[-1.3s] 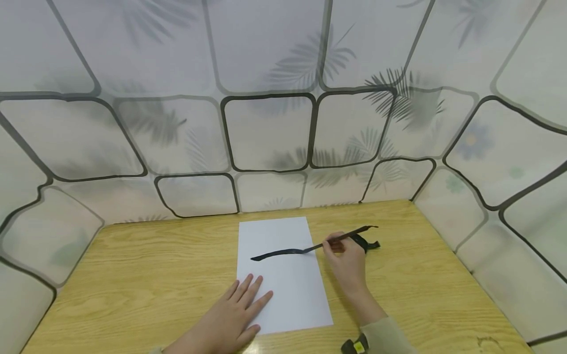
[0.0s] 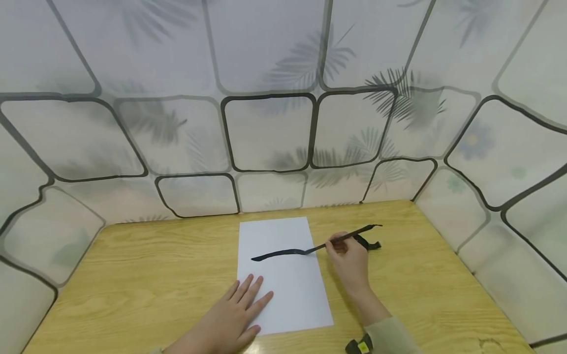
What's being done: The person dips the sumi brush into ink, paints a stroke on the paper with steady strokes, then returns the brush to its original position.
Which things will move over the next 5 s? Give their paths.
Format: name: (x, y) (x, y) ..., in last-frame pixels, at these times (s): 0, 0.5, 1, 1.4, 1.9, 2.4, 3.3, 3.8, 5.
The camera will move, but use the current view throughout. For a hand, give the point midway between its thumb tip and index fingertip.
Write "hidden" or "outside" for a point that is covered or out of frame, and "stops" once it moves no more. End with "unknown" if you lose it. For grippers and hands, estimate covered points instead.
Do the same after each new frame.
black sumi brush: (341, 238) (343, 237) (344, 235) (343, 235) (343, 233) (346, 231) (353, 239) (353, 248) (362, 262)
right hand: (327, 241) (329, 239) (330, 237) (329, 236) (328, 235) (331, 232) (338, 232) (341, 238) (354, 247)

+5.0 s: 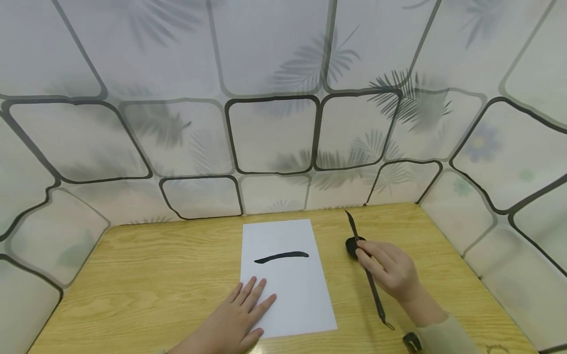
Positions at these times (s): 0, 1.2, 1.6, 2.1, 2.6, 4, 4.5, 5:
black sumi brush: (366, 265) (376, 271) (381, 272) (387, 275) (388, 275) stops
right hand: (358, 250) (372, 262) (378, 263) (383, 267) stops

